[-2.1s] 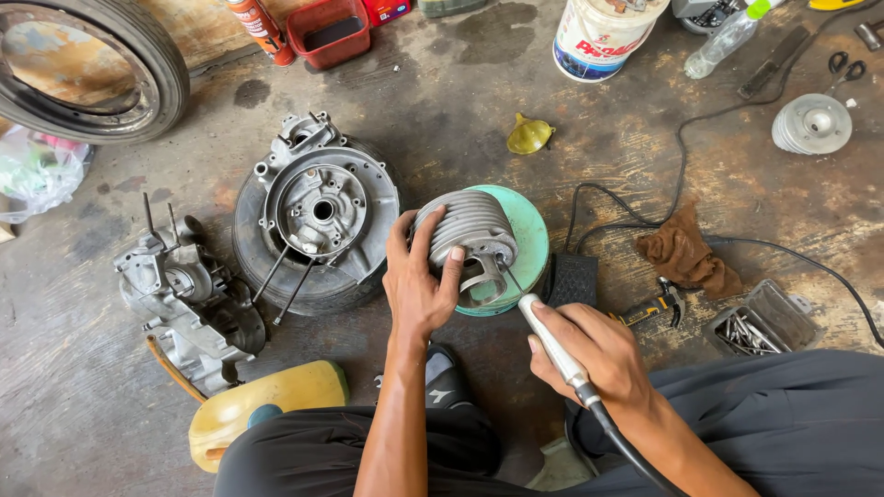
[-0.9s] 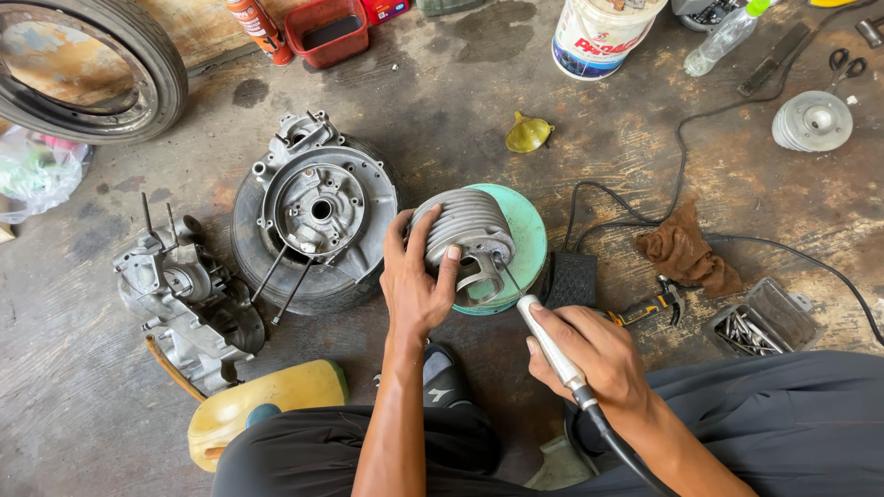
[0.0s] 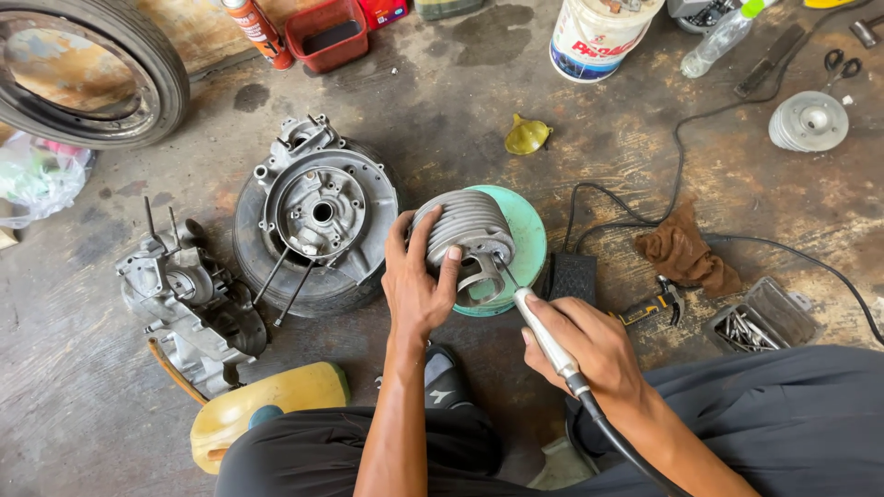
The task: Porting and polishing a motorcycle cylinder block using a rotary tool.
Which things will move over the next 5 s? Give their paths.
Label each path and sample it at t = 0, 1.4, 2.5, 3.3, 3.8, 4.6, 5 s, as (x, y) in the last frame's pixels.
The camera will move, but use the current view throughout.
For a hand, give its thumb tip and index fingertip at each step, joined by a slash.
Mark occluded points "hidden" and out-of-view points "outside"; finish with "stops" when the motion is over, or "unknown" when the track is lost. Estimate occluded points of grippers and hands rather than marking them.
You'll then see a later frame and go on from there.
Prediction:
white and silver rotary tool handpiece: (546, 334) (563, 357) (558, 344) (555, 342) (546, 341) (566, 364) (554, 347)
right hand: (526, 336)/(526, 301) (544, 351)/(548, 318) (540, 344)/(542, 306) (538, 342)/(535, 310) (529, 340)/(527, 309) (544, 357)/(547, 325) (536, 347)/(536, 313)

